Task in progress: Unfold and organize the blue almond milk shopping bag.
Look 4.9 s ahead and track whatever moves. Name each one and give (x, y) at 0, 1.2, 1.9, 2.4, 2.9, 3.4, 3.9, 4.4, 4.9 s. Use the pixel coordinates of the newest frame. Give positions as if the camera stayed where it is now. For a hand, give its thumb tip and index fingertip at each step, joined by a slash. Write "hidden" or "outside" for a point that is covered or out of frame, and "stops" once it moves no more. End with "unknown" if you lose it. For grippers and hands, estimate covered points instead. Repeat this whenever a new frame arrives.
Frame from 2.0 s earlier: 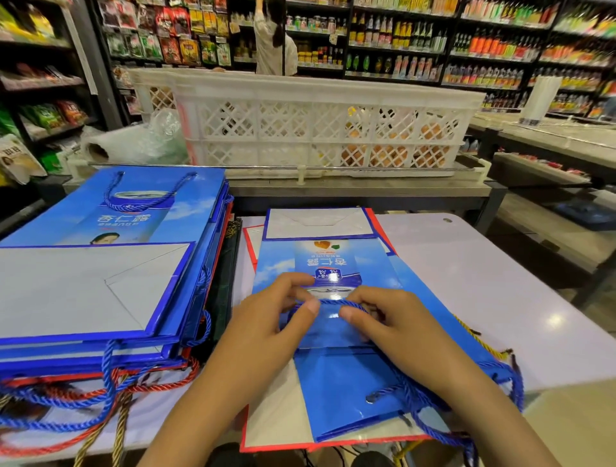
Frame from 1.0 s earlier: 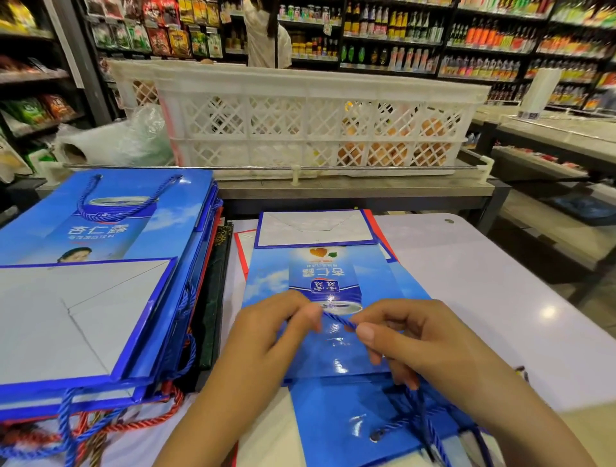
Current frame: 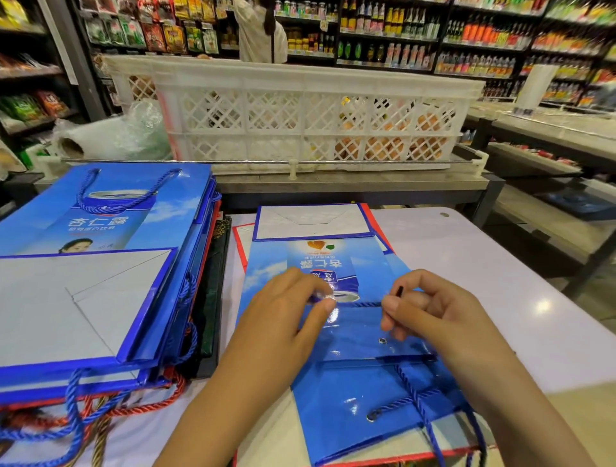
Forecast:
left hand: (337, 302)/(333, 301) (355, 335)/(350, 331) (352, 336)/(345, 329) (348, 325)/(339, 327) (362, 323)/(373, 318) (354, 313)/(368, 301) (346, 316)/(364, 305) (356, 333)/(355, 324) (354, 341)/(356, 334)
right hand: (383, 300)/(384, 303) (378, 318)/(373, 308) (372, 324)/(372, 328) (376, 332)/(362, 328) (383, 327)/(390, 315) (372, 322)/(377, 315) (374, 333)/(368, 337) (382, 315)/(358, 306) (376, 312)/(371, 328)

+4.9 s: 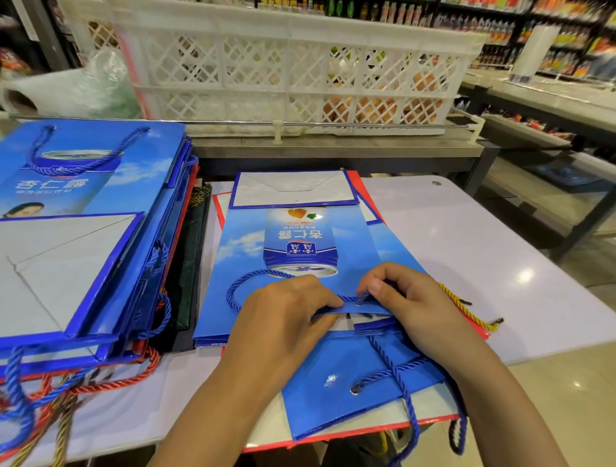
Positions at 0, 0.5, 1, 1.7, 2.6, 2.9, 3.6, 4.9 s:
blue almond milk paper bag: (299, 243) (300, 241) (304, 225) (307, 221) (329, 239) (319, 241) (312, 240) (310, 238)
left hand: (340, 310)/(342, 303) (340, 298)/(342, 292) (369, 258)/(363, 261) (352, 139)/(307, 170) (257, 227)/(260, 257) (245, 253)/(249, 258) (296, 334)/(315, 321) (223, 213)/(240, 241)
right hand: (364, 280)/(358, 296) (421, 250)/(407, 239) (398, 253)/(386, 229) (371, 249)/(333, 209) (413, 277)/(415, 248) (393, 280)/(405, 251) (388, 273)/(384, 267) (309, 336)/(298, 346)

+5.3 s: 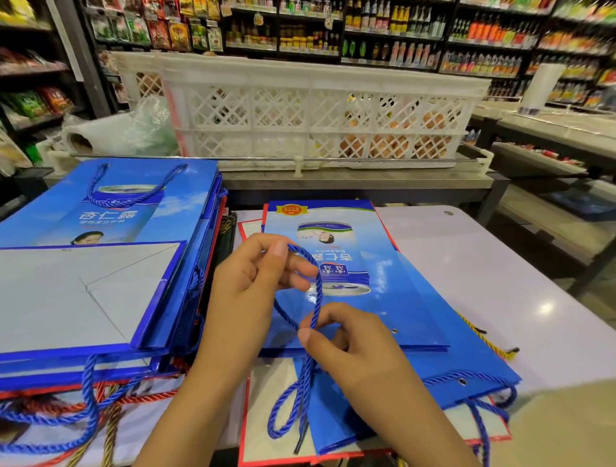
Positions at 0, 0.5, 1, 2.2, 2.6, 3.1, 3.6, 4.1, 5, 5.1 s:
blue almond milk paper bag: (335, 267) (331, 263) (342, 269) (324, 270) (324, 270) (322, 271) (323, 271) (323, 263) (322, 270) (322, 270)
left hand: (284, 239)/(303, 255) (349, 297)/(358, 299) (349, 253)/(340, 256) (360, 338)/(358, 334) (361, 340)/(356, 334) (352, 324)/(352, 314) (352, 327)/(371, 311) (354, 299)/(370, 289) (354, 313)/(361, 313) (359, 316)/(363, 314)
right hand: (294, 324)/(304, 337) (342, 312)/(341, 331) (396, 317)/(372, 312) (383, 317)/(379, 315) (379, 325)/(373, 321) (384, 332)/(360, 309) (380, 331)/(371, 319) (386, 318)/(384, 307) (377, 334)/(378, 342) (373, 335)/(377, 342)

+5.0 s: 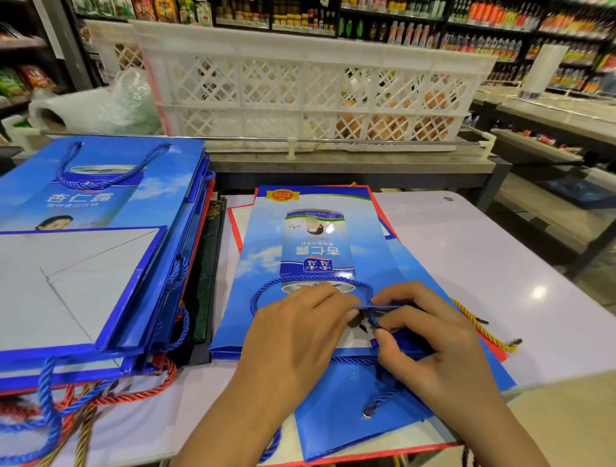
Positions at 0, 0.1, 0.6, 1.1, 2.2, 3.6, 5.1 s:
blue almond milk paper bag: (317, 258) (317, 257) (316, 258) (318, 257) (330, 255) (227, 196) (45, 229)
left hand: (352, 304)/(358, 304) (357, 307)/(361, 306) (360, 324)/(350, 325) (362, 329)/(354, 327) (385, 218)/(352, 239) (91, 121)/(116, 127) outside
right hand: (376, 326)/(377, 335) (372, 328)/(376, 336) (362, 315)/(363, 325) (386, 286)/(378, 305) (404, 262)/(381, 227) (335, 231)/(340, 189) (124, 203)/(147, 169)

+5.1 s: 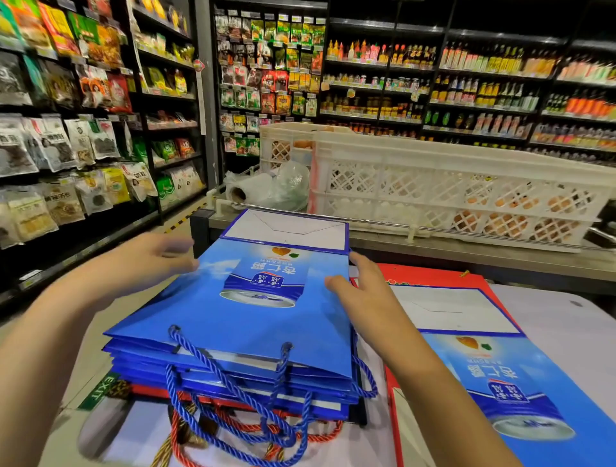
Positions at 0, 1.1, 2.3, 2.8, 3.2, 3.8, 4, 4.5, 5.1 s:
blue almond milk paper bag: (501, 385) (501, 385) (457, 352) (454, 345) (461, 342) (464, 344) stops
left hand: (204, 262)/(207, 253) (273, 287)/(243, 290) (434, 392)/(422, 350) (421, 368)/(419, 333) (481, 399)/(470, 388) (432, 372)/(442, 356) (466, 393)/(475, 377) (411, 341)/(417, 360) (403, 342)/(410, 359)
right hand: (326, 276)/(333, 250) (334, 292)/(337, 263) (479, 398)/(462, 365) (495, 424)/(488, 408) (495, 402)/(500, 414) (498, 399)/(498, 409) (503, 404)/(482, 391) (530, 397)/(506, 392) (550, 408)/(544, 414)

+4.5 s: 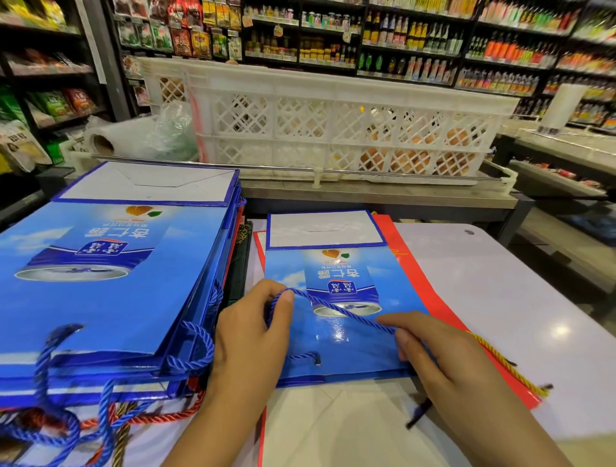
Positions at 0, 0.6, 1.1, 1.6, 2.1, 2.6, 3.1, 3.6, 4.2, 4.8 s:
left hand: (288, 291)/(294, 310) (282, 293)/(288, 310) (384, 360)/(382, 319) (386, 368)/(373, 356) (383, 355)/(363, 350) (371, 334)/(357, 347) (374, 343)/(366, 338) (378, 334)/(390, 321) (369, 338)/(386, 335) (370, 349)/(382, 342)
right hand: (394, 329)/(370, 328) (413, 336)/(405, 343) (428, 317)/(424, 305) (392, 333)/(405, 327) (391, 338)/(404, 334) (405, 347)/(381, 324) (407, 341)/(395, 332) (410, 336)/(417, 335) (394, 342)/(397, 352) (430, 323)/(417, 344)

